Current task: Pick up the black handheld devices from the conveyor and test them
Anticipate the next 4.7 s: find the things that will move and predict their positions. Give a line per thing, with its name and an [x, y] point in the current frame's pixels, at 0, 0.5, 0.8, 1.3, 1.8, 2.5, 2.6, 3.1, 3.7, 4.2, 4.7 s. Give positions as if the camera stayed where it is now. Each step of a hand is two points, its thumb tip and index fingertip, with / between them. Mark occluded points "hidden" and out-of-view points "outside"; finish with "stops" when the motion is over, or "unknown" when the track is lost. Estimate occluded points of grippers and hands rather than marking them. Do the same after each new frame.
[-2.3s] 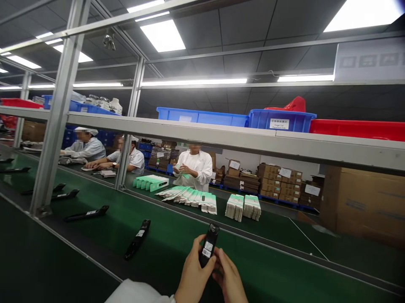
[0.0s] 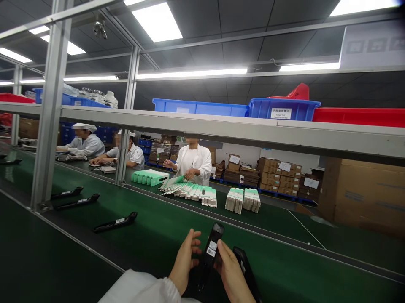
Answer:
black handheld thermometer: [211, 254] [209, 258] [213, 262] [214, 252] [239, 269] stops
black handheld thermometer: [115, 222] [115, 222] [115, 222] [115, 222] [143, 236] [192, 244] [195, 245] [209, 238] [208, 255] [208, 261] [218, 257]
left hand: [192, 229]/[200, 233] [192, 229]/[199, 238] [201, 239]/[203, 243] [205, 245]/[206, 249] [153, 238]/[155, 222] [193, 225]/[205, 233] [195, 226]/[207, 234] [215, 248]/[211, 230] [189, 227]/[196, 236] [192, 229]/[198, 238] [193, 229]/[198, 239]
right hand: [219, 239]/[209, 240] [218, 240]/[207, 244] [209, 253]/[208, 259] [214, 256]/[210, 241] [201, 279]/[194, 280] [216, 242]/[211, 244] [218, 241]/[212, 243] [224, 232]/[212, 233] [218, 239]/[210, 241] [215, 241]/[206, 245] [228, 235]/[212, 245]

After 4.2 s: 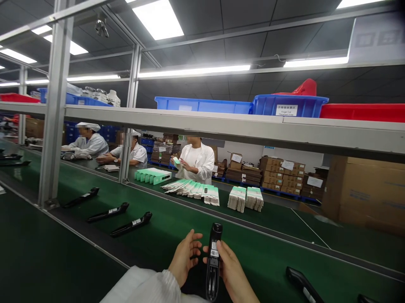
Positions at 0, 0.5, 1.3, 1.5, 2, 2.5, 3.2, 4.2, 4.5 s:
black handheld thermometer: [214, 261] [224, 257] [229, 254] [246, 268] stops
black handheld thermometer: [132, 225] [132, 225] [132, 225] [132, 225] [187, 239] [205, 246] [219, 251] [228, 253] [236, 257]
black handheld thermometer: [108, 212] [108, 212] [108, 212] [108, 212] [108, 212] [108, 212] [108, 212] [207, 243] [214, 235]
left hand: [195, 227]/[201, 236] [196, 227]/[201, 237] [207, 245]/[208, 251] [184, 239]/[186, 225] [189, 231]/[196, 235] [202, 230]/[210, 236] [186, 231]/[185, 216] [205, 232]/[210, 239] [217, 244]/[211, 230]
right hand: [218, 239]/[209, 243] [231, 234]/[215, 243] [230, 252]/[229, 246] [216, 251]/[213, 247] [216, 245]/[213, 244] [224, 236]/[218, 237] [223, 237]/[216, 236] [223, 257]/[226, 247] [223, 234]/[213, 234]

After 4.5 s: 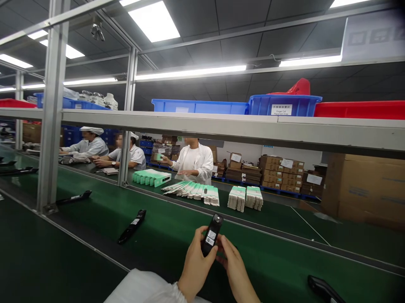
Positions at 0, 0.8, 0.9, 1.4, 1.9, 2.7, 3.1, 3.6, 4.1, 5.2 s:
black handheld thermometer: [233, 256] [265, 273] [265, 273] [265, 273] [265, 273] [265, 273] [265, 273] [265, 273] [265, 273] hidden
black handheld thermometer: [211, 236] [214, 257] [215, 257] [223, 258] [224, 251] [257, 275] stops
black handheld thermometer: [132, 227] [148, 228] [150, 227] [187, 234] [206, 230] [213, 251] [213, 260] [214, 261] [225, 257] [253, 271]
left hand: [217, 245]/[210, 230] [144, 237]/[145, 231] [147, 238]/[151, 231] [185, 228]/[192, 232] [211, 236]/[207, 232] [187, 228]/[191, 237] [199, 239]/[198, 244] [204, 241]/[202, 247] [205, 245]/[203, 250] [204, 255]/[207, 258]
right hand: [223, 234]/[213, 234] [220, 236]/[211, 241] [220, 236]/[211, 241] [221, 239]/[215, 249] [224, 246]/[224, 236] [221, 238]/[213, 240] [221, 239]/[211, 244] [222, 237]/[210, 246] [222, 242]/[221, 253] [200, 282]/[193, 289]

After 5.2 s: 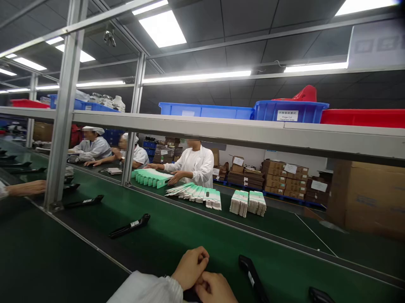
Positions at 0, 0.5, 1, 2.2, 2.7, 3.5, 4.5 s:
black handheld thermometer: [130, 226] [130, 226] [130, 226] [197, 244] [215, 248] [223, 256] [221, 265]
left hand: [206, 259]/[209, 263] [206, 261]/[210, 265] [206, 260]/[210, 265] [194, 229]/[203, 238] [208, 234]/[215, 241] [210, 237]/[218, 238] [213, 241]/[219, 246]
right hand: [201, 288]/[194, 295] [202, 287]/[196, 296] [201, 287]/[196, 296] [212, 251]/[210, 260] [229, 238]/[220, 242] [224, 241]/[214, 242] [223, 245]/[213, 248]

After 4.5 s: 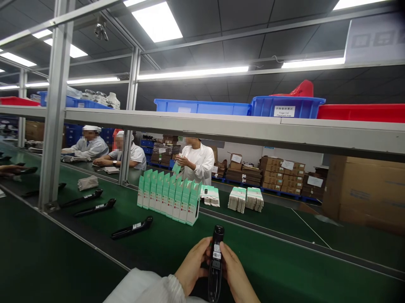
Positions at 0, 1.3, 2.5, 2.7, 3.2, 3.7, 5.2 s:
black handheld thermometer: [216, 262] [221, 258] [280, 279] [280, 279] [280, 279] [280, 279] hidden
black handheld thermometer: [132, 227] [132, 227] [207, 233] [215, 239] [212, 255] [220, 262] [288, 283]
black handheld thermometer: [95, 208] [95, 208] [95, 208] [95, 208] [95, 208] [95, 208] [199, 243]
left hand: [211, 238]/[216, 242] [177, 240]/[182, 224] [216, 241]/[210, 225] [223, 248]/[216, 228] [194, 228]/[198, 235] [200, 238]/[202, 241] [198, 227]/[208, 234]
right hand: [221, 241]/[211, 244] [216, 257]/[212, 250] [226, 234]/[217, 236] [223, 234]/[213, 232] [220, 240]/[211, 242] [218, 248]/[216, 258] [221, 240]/[218, 240]

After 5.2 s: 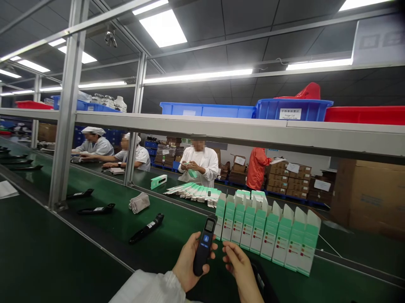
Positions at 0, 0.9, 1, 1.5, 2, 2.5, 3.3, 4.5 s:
black handheld thermometer: [204, 246] [219, 257] [218, 260] [225, 267] [232, 257] [248, 267] [274, 285] [274, 285]
black handheld thermometer: [146, 228] [146, 228] [146, 228] [191, 242] [210, 249] [222, 244] [224, 271] [246, 271]
black handheld thermometer: [97, 210] [97, 210] [97, 210] [97, 210] [97, 210] [97, 210] [97, 210] [175, 240]
left hand: [202, 230]/[212, 237] [192, 232]/[193, 222] [181, 230]/[180, 216] [188, 236]/[195, 239] [209, 236]/[217, 242] [224, 250]/[220, 234] [210, 244]/[211, 247] [175, 245]/[179, 237]
right hand: [226, 244]/[222, 244] [226, 242]/[218, 243] [225, 243]/[217, 245] [228, 242]/[219, 252] [232, 261]/[231, 249] [229, 239]/[219, 237] [222, 251]/[217, 260] [215, 261]/[211, 260]

